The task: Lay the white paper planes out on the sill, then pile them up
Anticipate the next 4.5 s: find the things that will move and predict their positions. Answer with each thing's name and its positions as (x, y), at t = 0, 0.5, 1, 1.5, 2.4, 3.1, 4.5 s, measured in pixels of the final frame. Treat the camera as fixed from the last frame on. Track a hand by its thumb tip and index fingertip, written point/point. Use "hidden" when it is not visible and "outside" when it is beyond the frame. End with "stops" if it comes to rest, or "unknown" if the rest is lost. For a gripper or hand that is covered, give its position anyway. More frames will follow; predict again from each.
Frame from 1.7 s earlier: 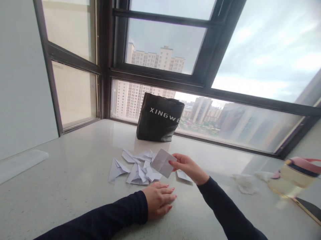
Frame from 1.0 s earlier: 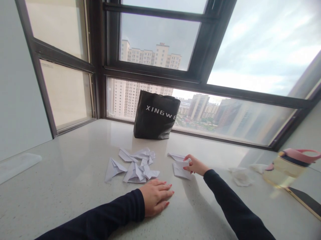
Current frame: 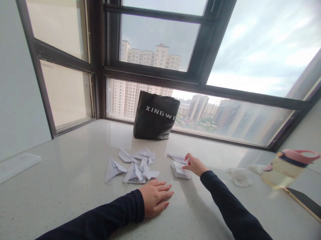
right hand: (184, 168)/(184, 162) (177, 177)/(170, 167) (179, 179)/(174, 159) (180, 176)/(177, 159) unknown

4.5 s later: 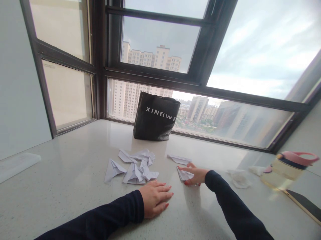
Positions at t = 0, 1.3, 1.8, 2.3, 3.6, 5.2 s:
narrow white paper plane: (126, 157) (126, 157) (126, 157) (124, 154) (178, 159) (180, 158)
right hand: (186, 186)/(178, 168) (181, 177)/(179, 169) (164, 162)/(161, 158) (129, 160)/(129, 161) (188, 158)/(185, 160) (183, 163)/(182, 157)

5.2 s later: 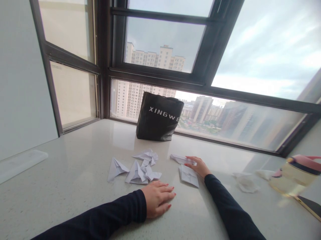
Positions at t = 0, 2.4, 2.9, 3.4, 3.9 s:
triangular white paper plane: (134, 172) (132, 173) (143, 158) (190, 179) (196, 198)
right hand: (186, 164)/(186, 158) (136, 180)/(132, 172) (147, 162)/(143, 159) (193, 175)/(192, 168) (200, 195)/(201, 178)

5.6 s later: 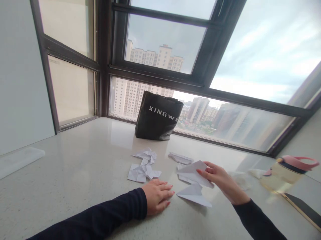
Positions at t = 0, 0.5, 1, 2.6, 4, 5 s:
triangular white paper plane: (196, 173) (194, 192) (194, 197) (196, 191) stops
square folded white paper: (137, 173) (137, 173) (137, 173) (146, 162) (181, 172) (185, 170)
left hand: (168, 207)/(175, 196) (168, 206)/(175, 196) (172, 210)/(180, 197) (186, 218)/(189, 202) (179, 194)/(181, 180) (173, 185)/(174, 175)
right hand: (197, 171)/(194, 168) (196, 189)/(194, 181) (197, 193)/(197, 180) (153, 165)/(151, 167) (188, 181)/(186, 183) (190, 180)/(188, 176)

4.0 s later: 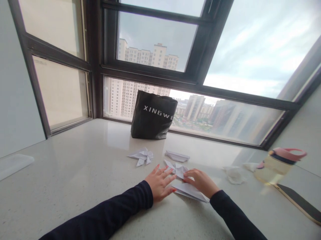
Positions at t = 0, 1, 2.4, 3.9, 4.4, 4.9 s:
triangular white paper plane: (191, 191) (191, 191) (195, 193) (187, 184) stops
winged white paper plane: (148, 172) (148, 172) (148, 172) (148, 172) (166, 156) (195, 208)
left hand: (176, 192)/(177, 178) (169, 184)/(171, 174) (180, 212)/(187, 195) (179, 204)/(182, 187) (166, 189)/(169, 184) (156, 170)/(154, 164)
right hand: (185, 178)/(183, 181) (187, 178)/(184, 174) (198, 203)/(186, 190) (173, 168)/(173, 165) (167, 161)/(167, 151) (195, 205)/(200, 187)

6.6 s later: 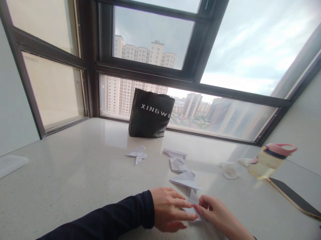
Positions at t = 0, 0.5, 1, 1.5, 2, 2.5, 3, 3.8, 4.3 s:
winged white paper plane: (139, 157) (139, 157) (139, 157) (158, 156) (190, 185) (191, 201) (191, 200) (193, 203) (194, 205)
pointed white paper dart: (135, 153) (135, 153) (135, 153) (135, 153) (135, 153) (135, 153) (135, 153) (139, 151) (185, 170)
left hand: (184, 229)/(197, 219) outside/(197, 223) (183, 239)/(193, 221) (185, 236)/(196, 217) (181, 212)/(182, 210) (181, 212)/(183, 210) (186, 231)/(196, 216) (183, 229)/(193, 215) (184, 229)/(195, 213)
right hand: (195, 205)/(202, 212) (192, 191)/(202, 200) (138, 159)/(138, 154) (159, 152)/(160, 149) (197, 187)/(196, 172) (192, 200)/(191, 193) (194, 204)/(191, 190) (150, 152)/(147, 154) (198, 184)/(189, 175)

